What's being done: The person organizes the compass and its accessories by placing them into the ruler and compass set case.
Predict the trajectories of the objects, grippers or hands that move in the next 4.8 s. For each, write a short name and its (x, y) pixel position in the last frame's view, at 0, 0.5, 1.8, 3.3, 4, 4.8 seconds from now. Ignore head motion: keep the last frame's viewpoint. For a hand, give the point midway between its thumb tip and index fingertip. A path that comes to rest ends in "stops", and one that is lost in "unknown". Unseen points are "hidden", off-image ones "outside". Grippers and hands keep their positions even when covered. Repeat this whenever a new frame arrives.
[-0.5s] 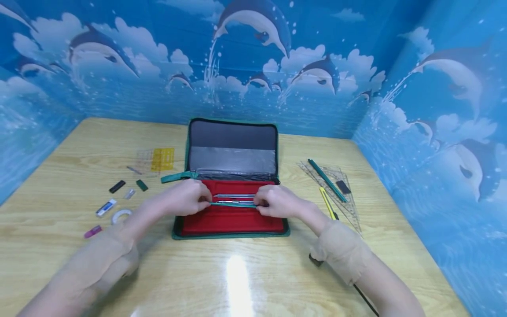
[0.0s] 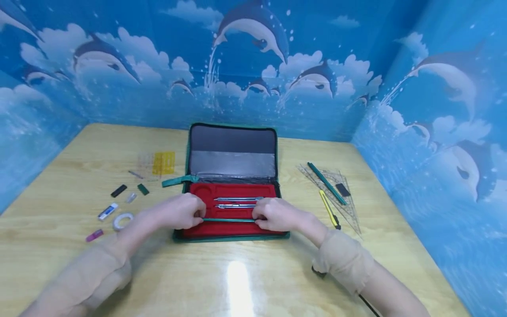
green wooden pencil: (326, 184) (326, 184) (328, 184) (249, 208) (229, 223) (231, 222)
left hand: (201, 222) (201, 223) (199, 223) (190, 223) (202, 225) (202, 225)
right hand: (255, 221) (255, 223) (335, 189) (265, 211) (248, 225) (253, 223)

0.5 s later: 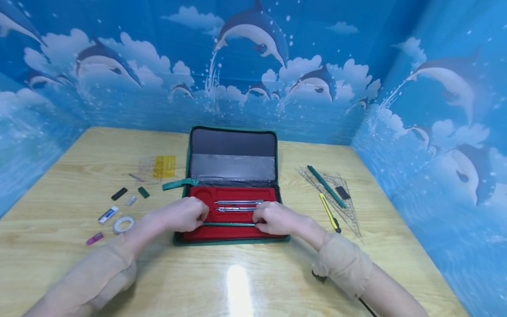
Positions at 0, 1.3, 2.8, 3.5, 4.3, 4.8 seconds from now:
green wooden pencil: (326, 187) (327, 186) (249, 210) (229, 225) (231, 225) (233, 224)
left hand: (201, 225) (199, 226) (190, 225) (202, 228) stops
right hand: (255, 226) (335, 192) (265, 214) (248, 228) (253, 226) (258, 220)

